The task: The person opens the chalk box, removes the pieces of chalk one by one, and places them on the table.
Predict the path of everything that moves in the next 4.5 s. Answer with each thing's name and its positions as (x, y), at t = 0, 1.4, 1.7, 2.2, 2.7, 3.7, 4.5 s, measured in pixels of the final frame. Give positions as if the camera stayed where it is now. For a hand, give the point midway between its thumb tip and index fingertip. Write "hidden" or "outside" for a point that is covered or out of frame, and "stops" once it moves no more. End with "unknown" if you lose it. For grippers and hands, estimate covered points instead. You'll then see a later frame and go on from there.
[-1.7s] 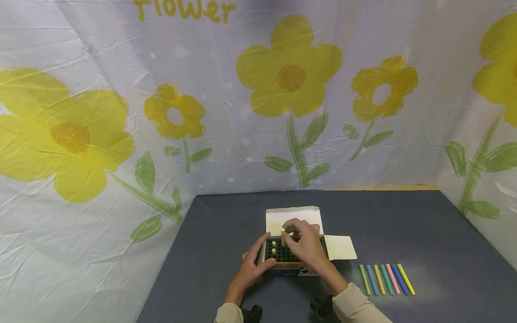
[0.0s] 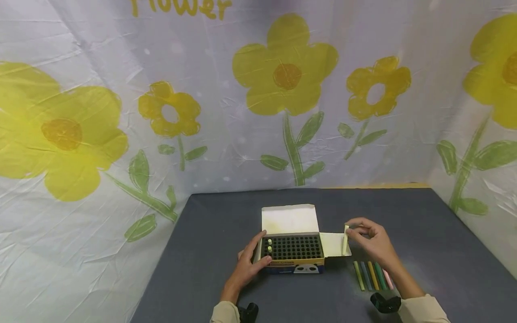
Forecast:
pale yellow-green chalk stick: (345, 240) (405, 270) stops
right hand: (341, 228) (392, 255) (391, 259) (389, 255) (367, 234) (302, 232) (275, 238)

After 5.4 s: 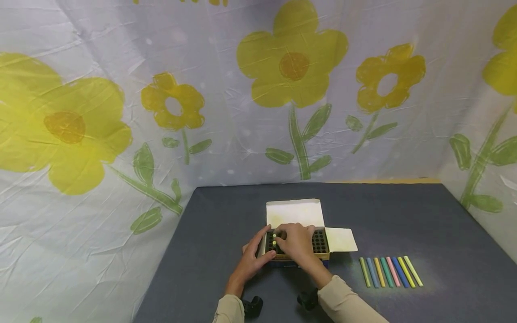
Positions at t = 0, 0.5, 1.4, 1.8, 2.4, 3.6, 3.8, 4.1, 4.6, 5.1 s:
pale white-green chalk stick: (275, 237) (275, 235) (295, 235) (316, 237) (359, 245) (418, 266) stops
right hand: (270, 233) (269, 230) (293, 222) (312, 223) (352, 232) (404, 250) (405, 252) (405, 253) (400, 246) (366, 229)

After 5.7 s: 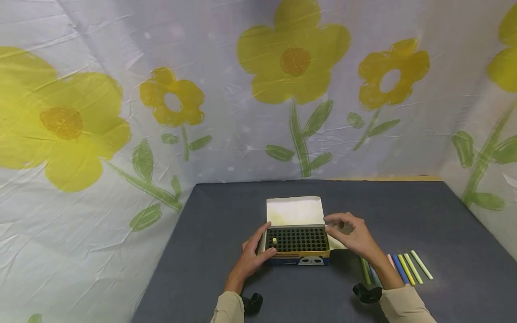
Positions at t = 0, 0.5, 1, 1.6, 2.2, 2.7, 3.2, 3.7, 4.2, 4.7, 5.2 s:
pale yellow chalk stick: (275, 240) (275, 240) (275, 240) (274, 241) (273, 236) (280, 233) (301, 234) (335, 234) (365, 240) (402, 249) (429, 260)
right hand: (320, 226) (290, 235) (271, 240) (269, 241) (268, 233) (277, 224) (298, 222) (329, 222) (358, 228) (391, 235) (415, 245)

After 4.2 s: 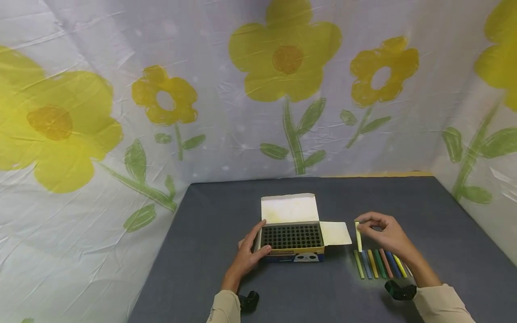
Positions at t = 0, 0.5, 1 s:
pale yellow chalk stick: (359, 236) (395, 243) (421, 253)
right hand: (351, 224) (384, 230) (407, 240)

